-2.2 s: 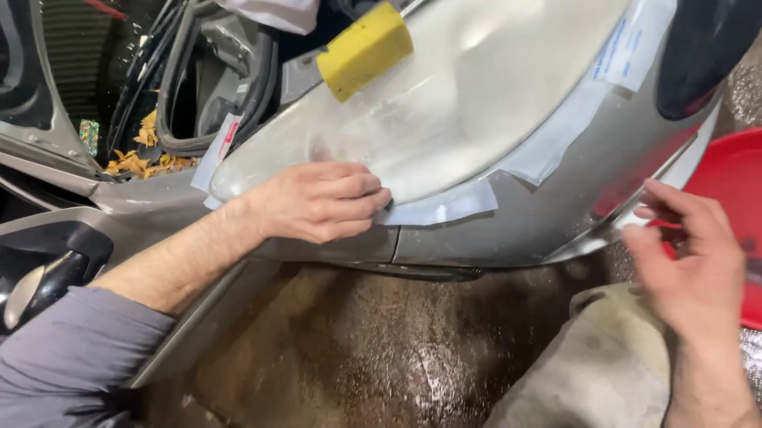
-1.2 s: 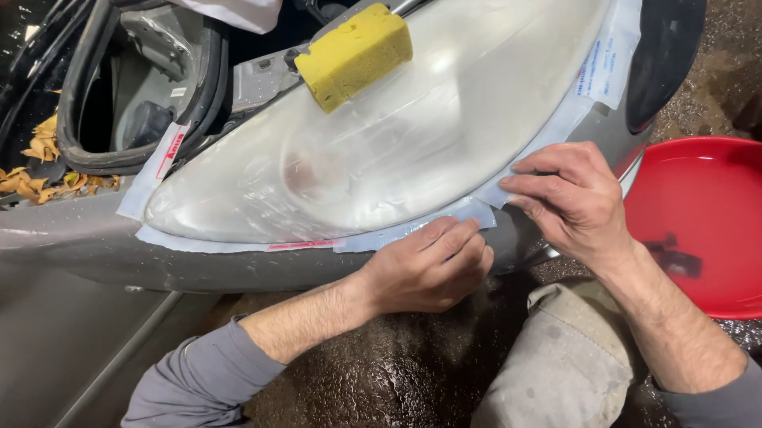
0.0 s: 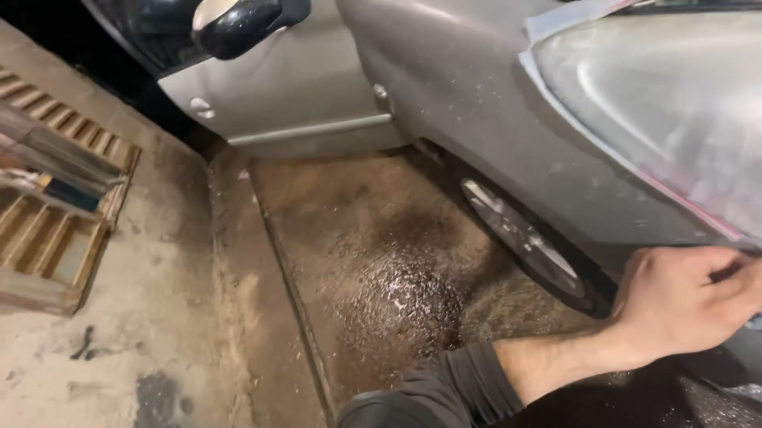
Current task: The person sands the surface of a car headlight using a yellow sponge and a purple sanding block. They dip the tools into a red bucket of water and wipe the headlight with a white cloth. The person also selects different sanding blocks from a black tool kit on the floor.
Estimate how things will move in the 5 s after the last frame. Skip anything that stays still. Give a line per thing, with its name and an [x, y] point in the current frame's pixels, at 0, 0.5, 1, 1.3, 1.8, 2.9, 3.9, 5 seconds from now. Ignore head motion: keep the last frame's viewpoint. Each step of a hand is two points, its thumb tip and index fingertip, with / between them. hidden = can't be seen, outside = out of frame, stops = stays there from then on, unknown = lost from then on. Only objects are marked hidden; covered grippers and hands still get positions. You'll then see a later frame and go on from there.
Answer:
small purple sanding block: hidden hidden [741, 340] [740, 326] [705, 349] outside [655, 164] [571, 88]
black sandpaper piece: hidden hidden [734, 330] [731, 314] [693, 338] outside [651, 164] [565, 87]
left hand: outside/[738, 291] [714, 273]/[689, 268] [740, 281]/[726, 328] [721, 272]/[739, 310] [704, 303]/[735, 346] outside [630, 187]/[619, 214] [638, 206]/[631, 227]

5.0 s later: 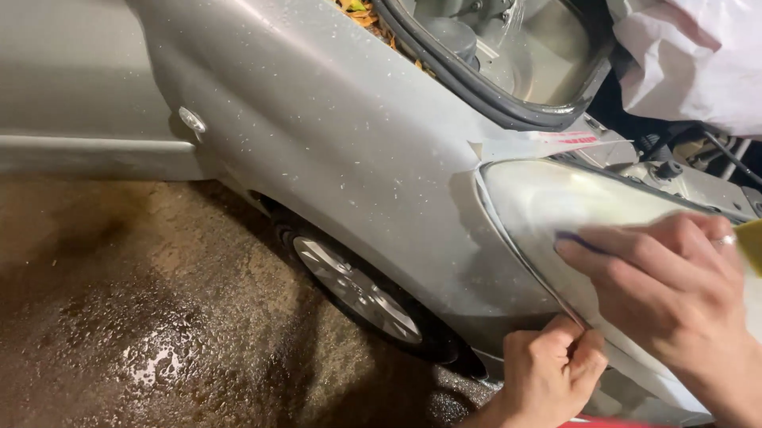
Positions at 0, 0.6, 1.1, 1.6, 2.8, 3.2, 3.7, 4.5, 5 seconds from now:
yellow sponge: [751, 244] [751, 244] [751, 244] [715, 260] outside [651, 268] hidden hidden hidden
small purple sanding block: [574, 240] [556, 183] [699, 260] hidden hidden hidden outside hidden hidden
black sandpaper piece: [564, 237] [553, 187] [698, 259] hidden hidden outside outside hidden hidden
left hand: [589, 339]/[581, 356] [584, 339]/[564, 354] [584, 340]/[574, 371] outside outside outside [754, 413]/[739, 412] outside outside
right hand: [603, 252]/[565, 243] [557, 188]/[555, 194] [691, 249]/[693, 264] [690, 280]/[692, 266] [680, 230]/[675, 218] outside outside outside unknown

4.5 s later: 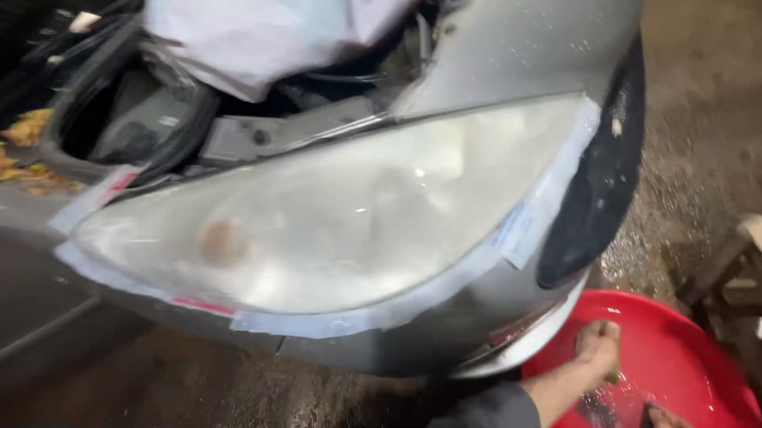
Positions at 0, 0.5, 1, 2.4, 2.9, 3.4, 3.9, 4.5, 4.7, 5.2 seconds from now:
yellow sponge: hidden hidden hidden [170, 221] [160, 215] hidden hidden hidden hidden [624, 377]
small purple sanding block: hidden hidden hidden hidden hidden hidden hidden hidden [703, 403] [650, 415]
black sandpaper piece: hidden hidden [606, 391] hidden hidden [594, 427] outside [687, 412] [673, 403] [687, 355]
left hand: [611, 325]/[619, 331] [485, 162]/[498, 127] [239, 182]/[268, 148] [174, 242]/[183, 189] [158, 229]/[171, 191] [329, 264]/[373, 255] [705, 357]/[694, 353] [649, 372]/[650, 362] [673, 402]/[681, 388] [696, 352]/[681, 347]

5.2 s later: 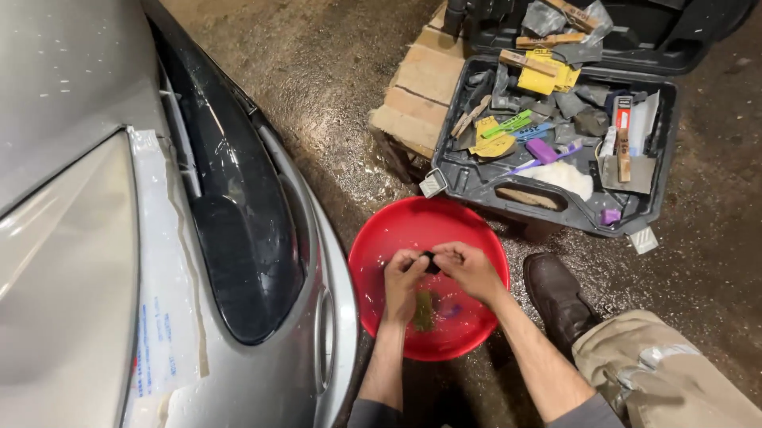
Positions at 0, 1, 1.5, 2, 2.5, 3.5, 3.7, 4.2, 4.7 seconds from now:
black sandpaper piece: [429, 263] [547, 107] [593, 79] [693, 70] [686, 137] [639, 165] [645, 156] [649, 126] hidden
wooden clothespin with dark gray sandpaper sheets: [625, 165] [625, 165] [625, 165] [625, 165] [625, 165] [604, 136] [612, 139] [618, 127] [630, 107]
left hand: [429, 257]/[421, 261] [478, 110]/[472, 95] [498, 123]/[496, 94] [637, 168]/[617, 134] [613, 140]/[617, 142] [579, 108]/[596, 110] [588, 110]/[603, 112] [607, 117]/[607, 95] [443, 103]/[438, 95]
right hand: [438, 257]/[437, 254] [556, 95]/[557, 96] [605, 61]/[611, 66] [708, 53]/[715, 62] [698, 132]/[708, 128] [646, 148]/[657, 151] [650, 141]/[661, 147] [636, 133]/[648, 119] [610, 136]/[642, 120]

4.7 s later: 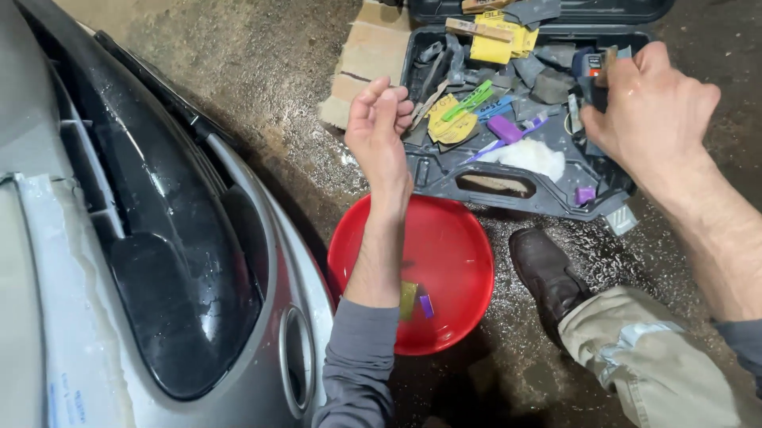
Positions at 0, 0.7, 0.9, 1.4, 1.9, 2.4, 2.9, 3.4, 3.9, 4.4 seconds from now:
wooden clothespin with dark gray sandpaper sheets: [607, 71] [581, 84] stops
wooden clothespin with crumpled light gray sandpaper: outside outside outside outside outside [486, 49] [488, 114] [483, 124] [481, 120] [508, 122]
green clothespin with yellow sandpaper: [458, 113] [463, 118] [464, 119] [488, 117] stops
left hand: [391, 94]/[386, 82] [444, 165]/[463, 151] [443, 163]/[460, 153] [501, 44]/outside [499, 11]/outside [462, 59]/[455, 23] [476, 118]/[471, 79] [474, 123]/[467, 100] [471, 115]/[465, 88] [459, 124]/[469, 83]
right hand: [588, 106]/[622, 83] [512, 127]/[497, 81] [521, 132]/[507, 84] [556, 19]/outside [546, 7]/outside [520, 67]/[501, 52] [522, 150]/[508, 126] [509, 156]/[495, 132] [507, 146]/[500, 126] [528, 133]/[512, 115]

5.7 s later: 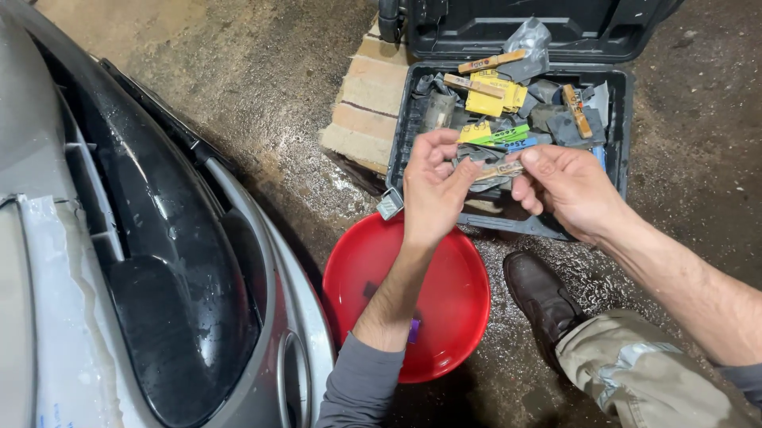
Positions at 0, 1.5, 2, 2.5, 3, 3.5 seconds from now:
wooden clothespin with crumpled light gray sandpaper: [492, 170] [498, 171] [500, 170] [501, 170] [502, 168] [507, 164]
left hand: [472, 159]/[457, 142] [481, 159]/[474, 155] [483, 157]/[479, 153] [483, 157]/[478, 151] [485, 158]/[479, 151] [477, 155]/[488, 146]
right hand: [525, 153]/[506, 163] [530, 152]/[514, 160] [533, 152]/[516, 159] [532, 152]/[516, 160] [534, 153]/[518, 159] [538, 148]/[522, 154]

